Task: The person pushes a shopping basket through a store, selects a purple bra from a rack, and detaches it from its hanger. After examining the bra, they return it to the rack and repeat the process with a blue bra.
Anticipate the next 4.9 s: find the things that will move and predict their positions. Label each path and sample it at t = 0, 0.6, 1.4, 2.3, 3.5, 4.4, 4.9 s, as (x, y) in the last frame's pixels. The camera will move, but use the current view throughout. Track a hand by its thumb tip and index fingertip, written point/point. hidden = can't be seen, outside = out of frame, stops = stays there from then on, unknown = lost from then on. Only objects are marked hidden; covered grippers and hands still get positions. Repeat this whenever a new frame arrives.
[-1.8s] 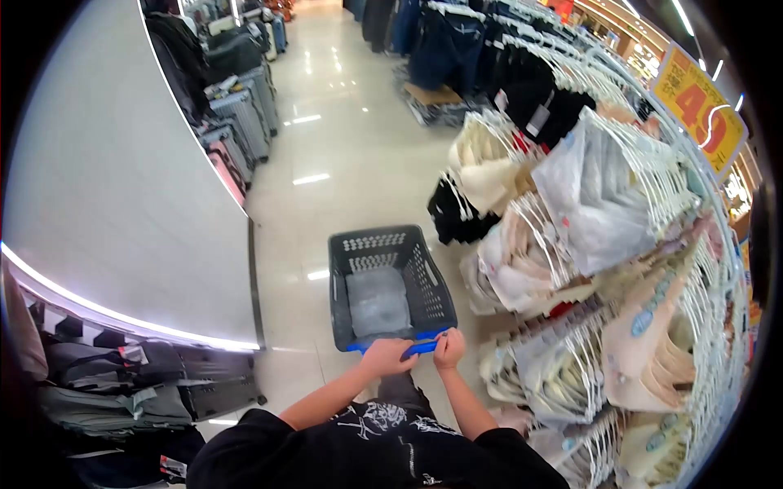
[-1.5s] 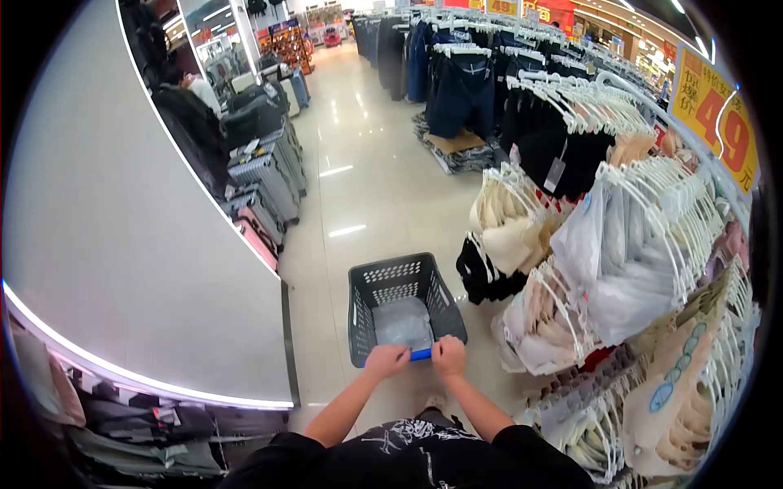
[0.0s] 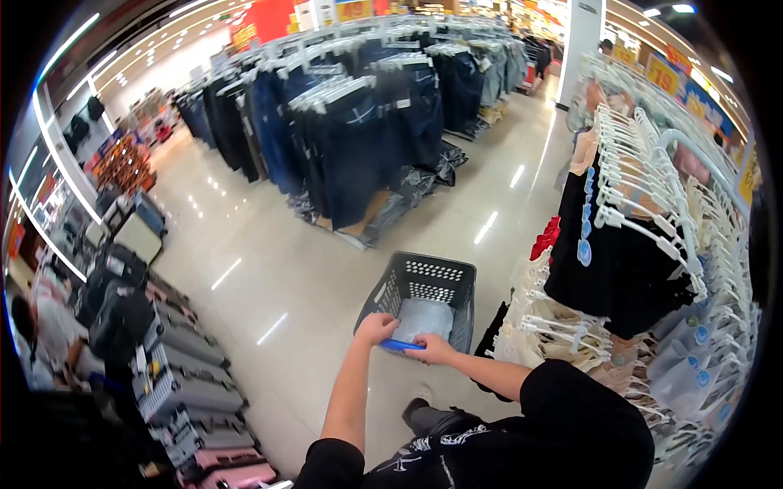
dark gray shopping basket with blue handle: (421, 304) (449, 243) (490, 203) (556, 189) (628, 228) (659, 250) (665, 257)
left hand: (397, 323)/(394, 327) (414, 225)/(411, 229) (468, 167)/(466, 170) (539, 147)/(536, 150) (628, 181)/(626, 183) (665, 211)/(662, 213) (661, 217)/(661, 220)
right hand: (407, 353)/(413, 349) (422, 254)/(429, 256) (466, 190)/(472, 194) (542, 160)/(542, 163) (625, 192)/(622, 196) (667, 236)/(663, 234) (659, 238)/(664, 239)

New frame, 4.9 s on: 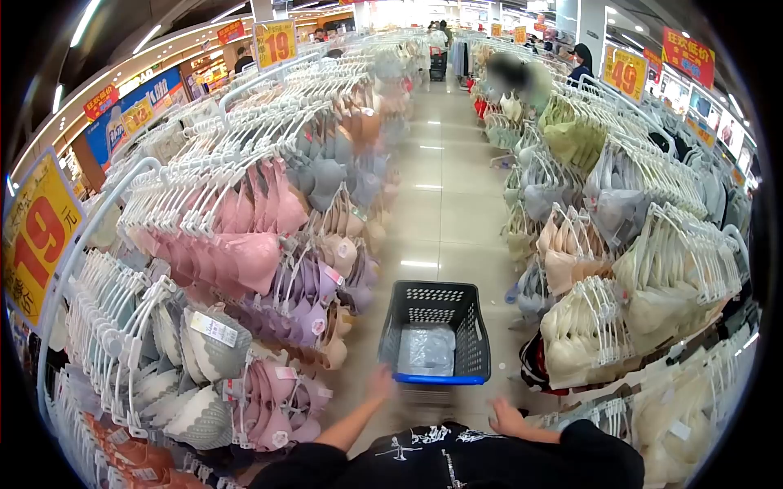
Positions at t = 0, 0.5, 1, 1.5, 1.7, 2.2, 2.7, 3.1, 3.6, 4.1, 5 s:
purple bra on white hanger: hidden hidden hidden hidden hidden hidden hidden hidden hidden (311, 317) (447, 371)
left hand: (388, 369)/(388, 366) (368, 426)/(367, 428) (370, 429)/(370, 431) (372, 437)/(373, 437) (373, 441)/(374, 441) (373, 454)/(375, 453) outside/(378, 488) outside (324, 372)/(320, 362) (291, 301)/(288, 303) (314, 351)/(319, 349)
right hand: (491, 417)/(490, 401) (495, 393)/(493, 380) (473, 322)/(473, 309) (485, 356)/(485, 347) (487, 361)/(488, 353) (481, 350)/(481, 344) (500, 387)/(501, 383) (520, 414)/(523, 411) (490, 408)/(491, 406) (471, 416)/(469, 414) (474, 355)/(433, 338)

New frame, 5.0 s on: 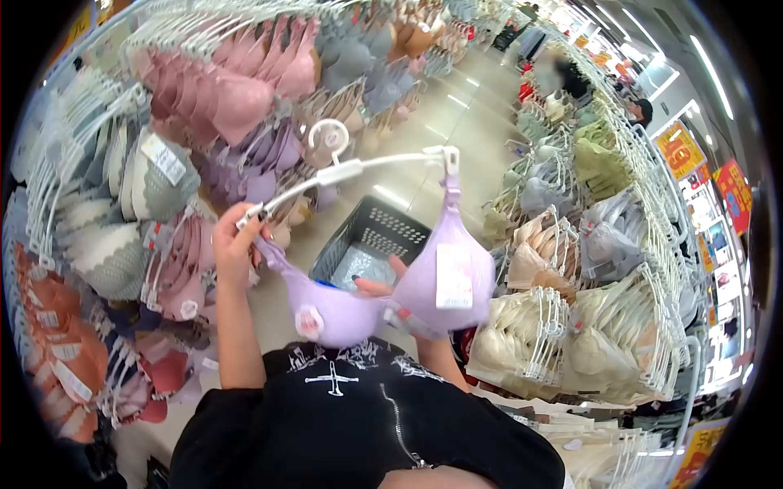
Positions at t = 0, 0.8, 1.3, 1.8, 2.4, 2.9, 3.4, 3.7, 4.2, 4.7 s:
purple bra on white hanger: (391, 300) (371, 328) (312, 323) (229, 330) (211, 326) (215, 338) (228, 356) (249, 356) (258, 374) (276, 367)
left hand: (256, 215)/(263, 215) (228, 282)/(231, 270) (184, 300)/(189, 292) (131, 335)/(132, 325) (115, 343)/(117, 332) (115, 359)/(117, 345) (118, 374)/(121, 353) (223, 430)/(220, 396) (242, 375)/(216, 343) (246, 375)/(234, 360)
right hand: (427, 295)/(391, 255) (399, 292)/(367, 285) (347, 306)/(332, 307) (263, 320)/(253, 322) (238, 322)/(231, 325) (236, 327)/(233, 330) (226, 310)/(209, 316) (247, 287)/(215, 294) (248, 294)/(196, 290) (249, 272)/(211, 277)

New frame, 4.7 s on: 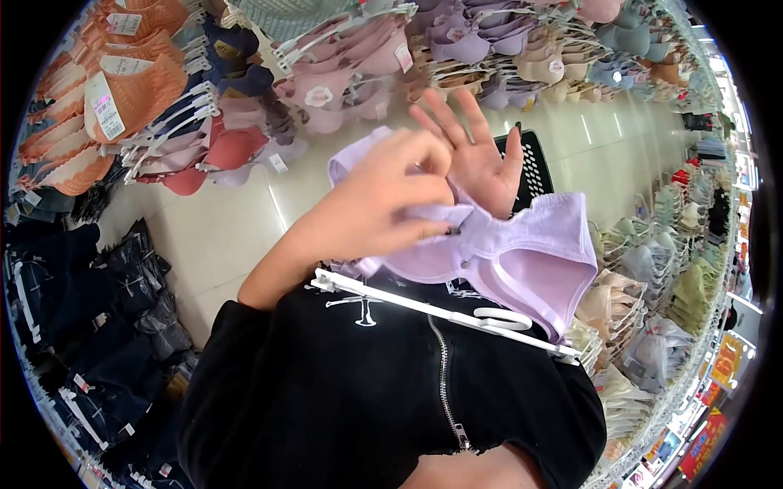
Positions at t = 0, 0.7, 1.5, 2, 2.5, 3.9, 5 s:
purple bra on white hanger: (483, 251) (435, 191) (395, 222) (402, 232) (405, 223) (381, 203) (389, 215)
left hand: (440, 235)/(439, 206) (410, 176)/(416, 160) (388, 192)/(394, 198) (396, 194)/(392, 194) (390, 190)/(382, 188) (364, 156)/(372, 168) (358, 163)/(364, 179)
right hand: (519, 126)/(458, 87) (471, 212)/(460, 194) (419, 220)/(402, 207) (411, 219)/(399, 215) (411, 201)/(408, 207) (397, 198)/(390, 187) (404, 202)/(397, 188)

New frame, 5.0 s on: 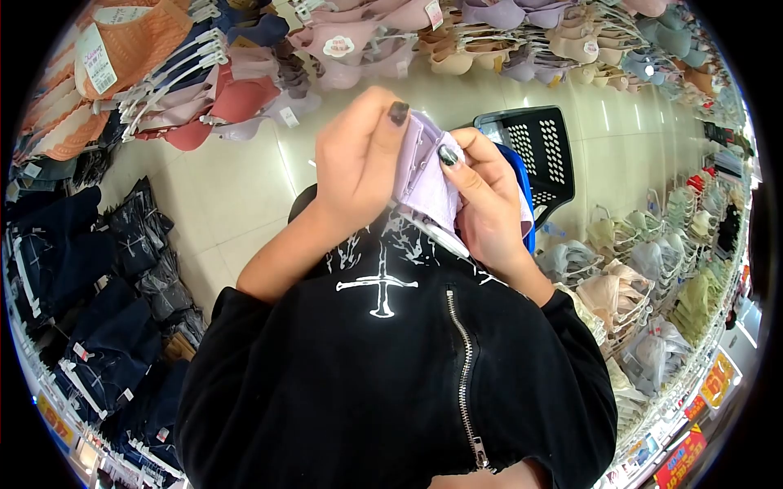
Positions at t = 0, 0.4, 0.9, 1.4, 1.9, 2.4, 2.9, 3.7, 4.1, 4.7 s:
purple bra on white hanger: (426, 177) (434, 179) (449, 148) (468, 144) (456, 139) (446, 147) (450, 156) (439, 150) (455, 152) (438, 150)
left hand: (395, 110)/(398, 132) (420, 116)/(424, 136) (451, 133)/(427, 90) (445, 150)/(444, 139) (427, 131)/(435, 122) (393, 102)/(408, 107) (409, 124)/(419, 126) (376, 113)/(393, 115) (415, 150)/(421, 135) (408, 146)/(412, 127)
right hand: (445, 163)/(436, 146) (439, 162)/(438, 143) (489, 128)/(470, 119) (479, 151)/(491, 107) (446, 152)/(468, 116) (466, 153)/(463, 133) (458, 157)/(461, 141) (461, 150)/(475, 135) (469, 146)/(482, 131) (455, 133)/(457, 113)

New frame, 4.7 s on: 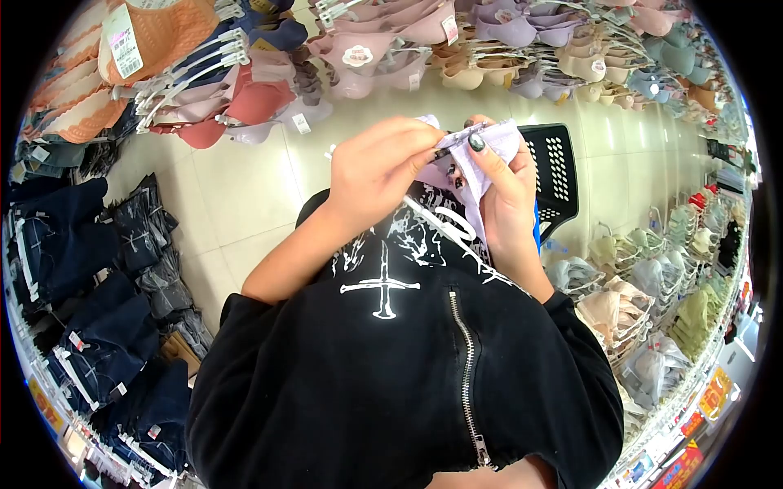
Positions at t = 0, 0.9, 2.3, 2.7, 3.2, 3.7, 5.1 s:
purple bra on white hanger: (459, 159) (480, 151) (439, 150) (438, 152) (443, 152) (462, 153) (466, 176)
left hand: (430, 154)/(436, 136) (437, 162)/(453, 142) (404, 130)/(402, 118) (402, 130)/(400, 118) (410, 131)/(409, 122) (425, 130)/(428, 125) (438, 149)/(444, 142)
right hand: (475, 144)/(477, 125) (495, 139)/(474, 111) (462, 148)/(455, 123) (460, 150)/(458, 132) (459, 154)/(458, 138) (483, 157)/(484, 136) (484, 178)/(479, 157)

